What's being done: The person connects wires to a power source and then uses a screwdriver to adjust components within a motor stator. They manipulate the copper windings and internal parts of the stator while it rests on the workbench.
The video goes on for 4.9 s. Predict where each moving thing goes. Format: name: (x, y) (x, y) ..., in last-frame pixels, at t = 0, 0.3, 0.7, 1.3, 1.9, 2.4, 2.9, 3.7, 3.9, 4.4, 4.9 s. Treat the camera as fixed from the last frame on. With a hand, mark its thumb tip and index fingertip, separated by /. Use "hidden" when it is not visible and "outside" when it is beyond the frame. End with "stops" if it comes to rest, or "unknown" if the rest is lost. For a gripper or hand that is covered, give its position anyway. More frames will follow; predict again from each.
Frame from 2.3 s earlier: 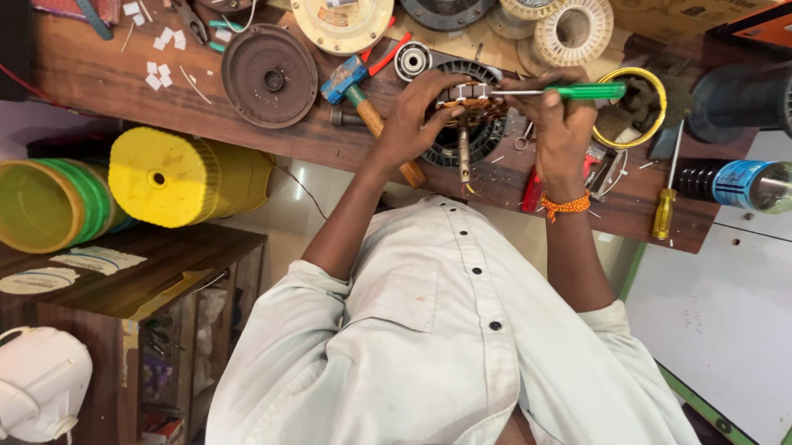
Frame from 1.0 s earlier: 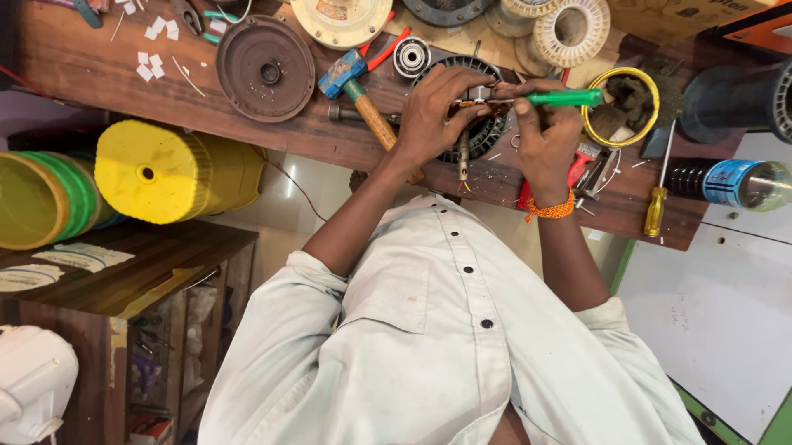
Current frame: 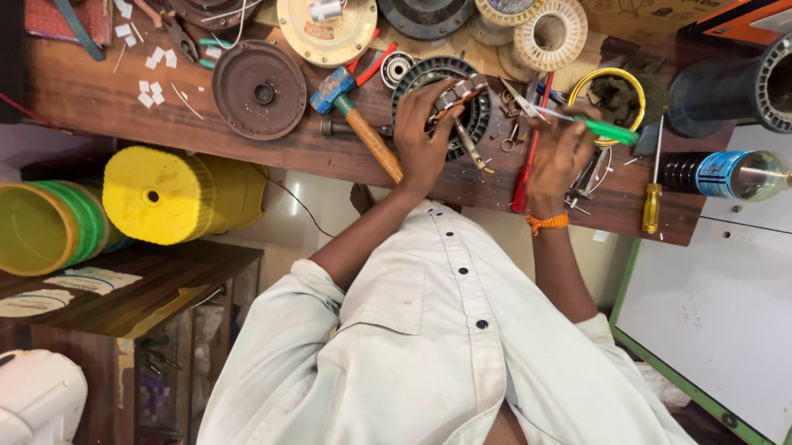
green-handled screwdriver: (592, 125) (558, 168) (550, 170) (521, 181) (471, 163) (466, 127) (475, 126) (459, 119) (465, 149) (529, 210) (564, 184)
copper-wound motor stator with shaft: (455, 98) (459, 106) (448, 128) (439, 116) (434, 119) (448, 120) (438, 115) (446, 104) (448, 105) (453, 98) (463, 116)
left hand: (462, 107)/(449, 76) (464, 156)/(484, 98) (406, 168)/(486, 112) (462, 159)/(437, 77) (460, 154)/(435, 87) (468, 152)/(451, 82) (446, 147)/(450, 81) (465, 140)/(449, 73) (463, 140)/(461, 72) (456, 129)/(442, 77) (451, 132)/(476, 100)
right hand: (581, 122)/(567, 112) (546, 160)/(548, 154) (537, 180)/(548, 151) (544, 211)/(526, 142) (456, 165)/(460, 127) (482, 149)/(470, 119) (477, 134)/(469, 111) (457, 150)/(475, 109) (472, 163)/(487, 129) (524, 233)/(548, 186) (557, 179)/(557, 170)

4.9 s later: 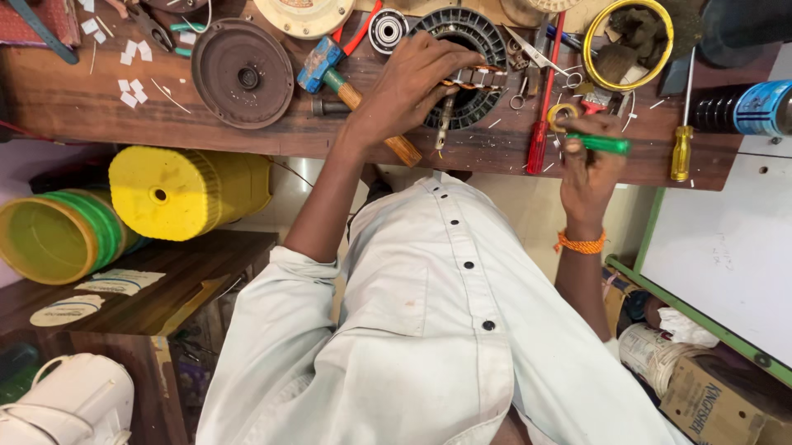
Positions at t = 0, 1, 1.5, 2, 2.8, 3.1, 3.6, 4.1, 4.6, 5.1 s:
green-handled screwdriver: (582, 140) (521, 116) (518, 125) (546, 100) (540, 107) (546, 111) (517, 133) (526, 116) (553, 92) (534, 107)
left hand: (453, 97)/(478, 58) (472, 110)/(473, 69) (474, 102)/(478, 65) (460, 100)/(463, 56) (474, 109)/(475, 54) (471, 111)/(468, 72) (473, 107)/(472, 72) (471, 97)/(473, 63) (457, 99)/(459, 60) (465, 117)/(468, 66)
right hand: (574, 136)/(573, 125) (503, 124)/(525, 98) (493, 122)/(497, 106) (540, 101)/(534, 88) (524, 112)/(527, 92) (524, 115)/(529, 97) (494, 122)/(495, 111) (501, 116)/(501, 105) (552, 88)/(539, 79) (525, 106)/(517, 92)

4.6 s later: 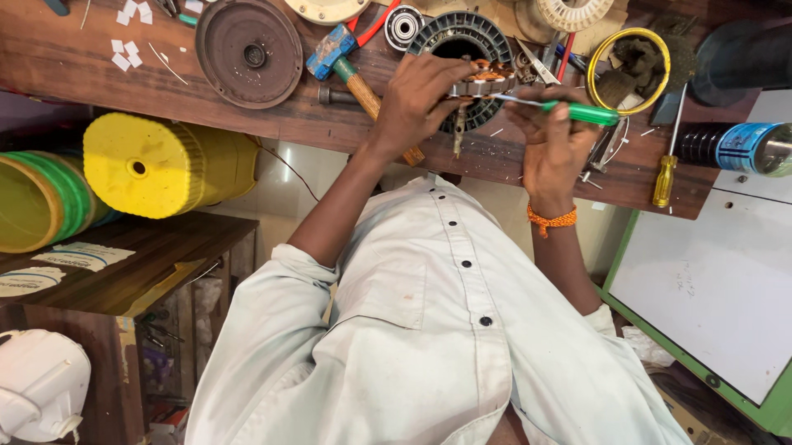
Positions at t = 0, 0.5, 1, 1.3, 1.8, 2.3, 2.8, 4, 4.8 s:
green-handled screwdriver: (559, 108) (541, 120) (518, 143) (527, 139) (534, 134) (544, 118) (526, 125) (530, 119) (542, 124)
left hand: (465, 103)/(472, 66) (472, 122)/(482, 72) (481, 113)/(486, 75) (485, 114)/(487, 76) (488, 113)/(488, 75) (468, 107)/(478, 71) (473, 112)/(485, 68) (482, 108)/(493, 70) (468, 113)/(486, 67)
right hand: (560, 103)/(547, 93) (532, 118)/(525, 103) (498, 133)/(502, 119) (509, 129)/(512, 112) (515, 132)/(516, 116) (539, 118)/(537, 101) (505, 123)/(507, 108) (509, 122)/(509, 105) (527, 123)/(528, 102)

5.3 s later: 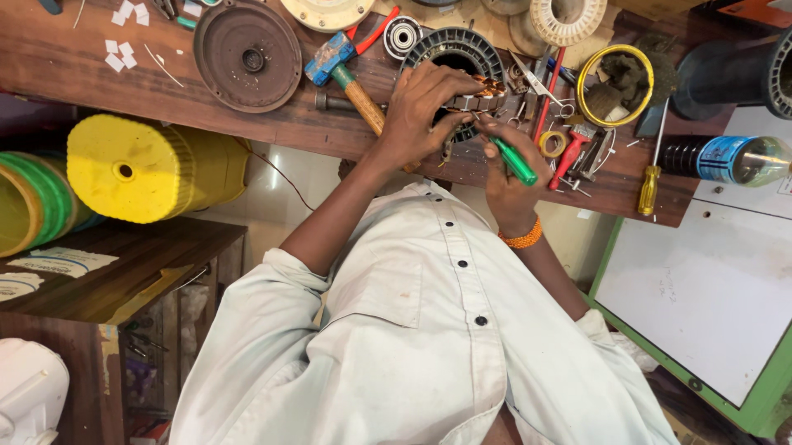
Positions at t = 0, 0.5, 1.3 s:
green-handled screwdriver: (505, 148) (520, 135) (531, 130)
left hand: (469, 119)/(476, 85) (471, 118)/(479, 86) (453, 116)/(467, 84)
right hand: (487, 140)/(495, 122) (503, 136)/(505, 119) (524, 132)/(522, 115)

